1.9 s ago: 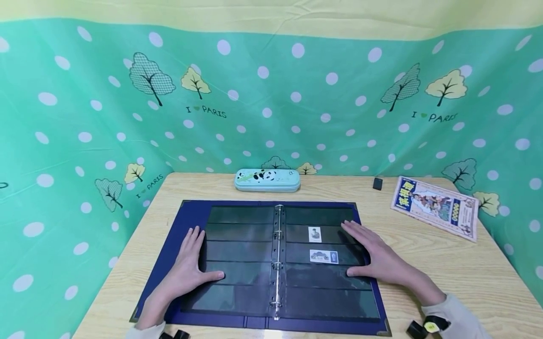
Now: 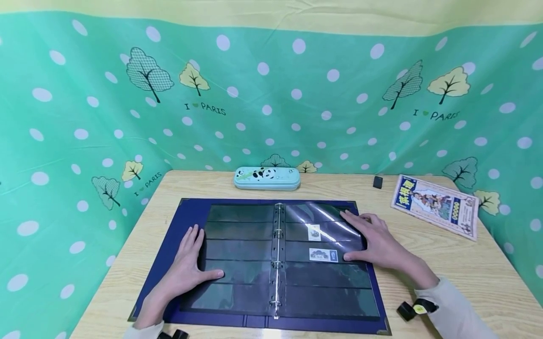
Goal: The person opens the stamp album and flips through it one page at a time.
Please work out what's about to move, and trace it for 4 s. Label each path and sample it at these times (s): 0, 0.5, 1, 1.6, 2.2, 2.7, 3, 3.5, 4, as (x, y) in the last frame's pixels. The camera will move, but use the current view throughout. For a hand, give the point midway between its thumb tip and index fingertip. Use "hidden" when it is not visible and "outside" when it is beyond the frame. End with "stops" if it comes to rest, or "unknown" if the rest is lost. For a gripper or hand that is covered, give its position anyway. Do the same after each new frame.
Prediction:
black album page with white and blue stamps: (327, 259) (326, 259) (327, 259) (326, 257) (326, 257) (326, 256) (324, 256) (321, 255) (308, 257)
left hand: (208, 251) (208, 251) (208, 251) (208, 251) (209, 251) (209, 251) (220, 251) (255, 247) (280, 243)
right hand: (341, 235) (344, 233) (352, 230) (356, 234) (363, 249) (361, 250) (357, 252) (345, 258) (328, 267)

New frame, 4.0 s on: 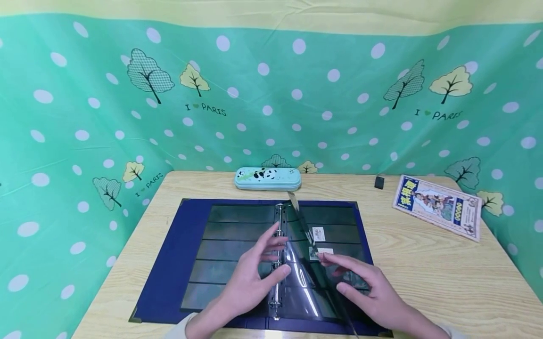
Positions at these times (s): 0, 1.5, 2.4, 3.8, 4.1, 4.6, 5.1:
black album page with white and blue stamps: (309, 258) (283, 258) (249, 248) (249, 251) (246, 252) (233, 249) (232, 248)
left hand: (280, 244) (256, 236) (216, 221) (216, 225) (215, 225) (194, 219) (190, 219)
right hand: (328, 269) (337, 251) (348, 232) (339, 249) unknown

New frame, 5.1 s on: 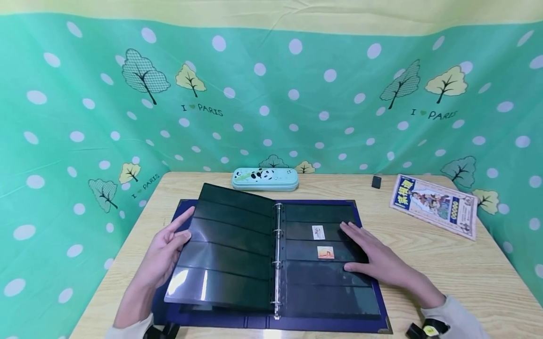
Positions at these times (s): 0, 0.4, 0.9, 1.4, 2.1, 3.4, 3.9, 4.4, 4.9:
left hand: (187, 221) (188, 229) (192, 238) (196, 236) (208, 249) stops

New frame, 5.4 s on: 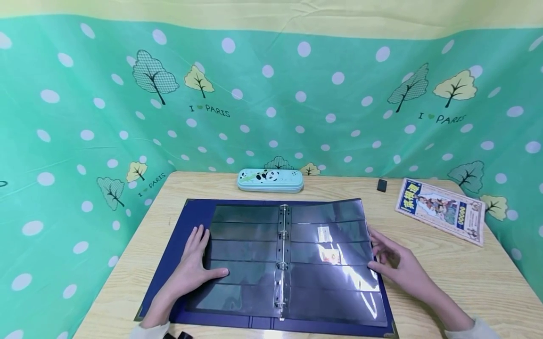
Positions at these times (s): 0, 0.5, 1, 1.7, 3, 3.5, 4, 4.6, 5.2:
black album page with white and orange stamps: (332, 259) (332, 258) (331, 256) (319, 259) (294, 257) (275, 250) (260, 245) (252, 247) (253, 246)
left hand: (214, 250) (215, 248) (239, 242) (280, 247) (274, 240) (251, 233) (233, 228) (219, 231) (222, 230)
right hand: (367, 247) (370, 251) (363, 252) (350, 243) (354, 237) (358, 228) (354, 231) (345, 248) (343, 249)

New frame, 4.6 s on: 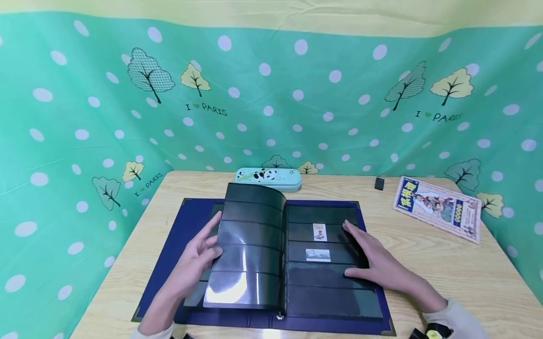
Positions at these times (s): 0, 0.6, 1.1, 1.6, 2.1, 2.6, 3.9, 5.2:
black album page with white and orange stamps: (249, 247) (250, 245) (236, 245) (232, 251) (236, 256) stops
left hand: (216, 230) (219, 229) (201, 224) (191, 231) (194, 237) (204, 247) (212, 255) (213, 255)

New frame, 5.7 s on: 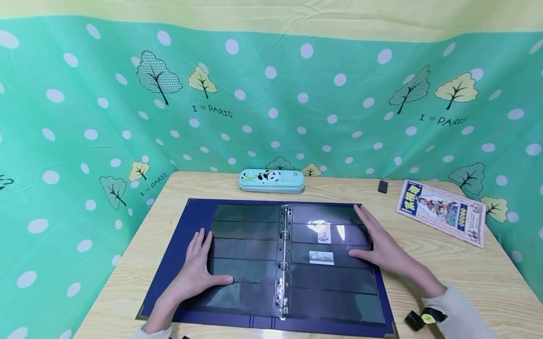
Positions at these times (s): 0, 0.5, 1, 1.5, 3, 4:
black album page with portrait and landscape stamps: (333, 262) (333, 261) (333, 258) (330, 254) (299, 257) (263, 246)
left hand: (217, 255) (217, 255) (225, 245) (248, 246) (280, 244) (238, 230)
right hand: (350, 229) (364, 245) (365, 249) (357, 255) (343, 259) (354, 241)

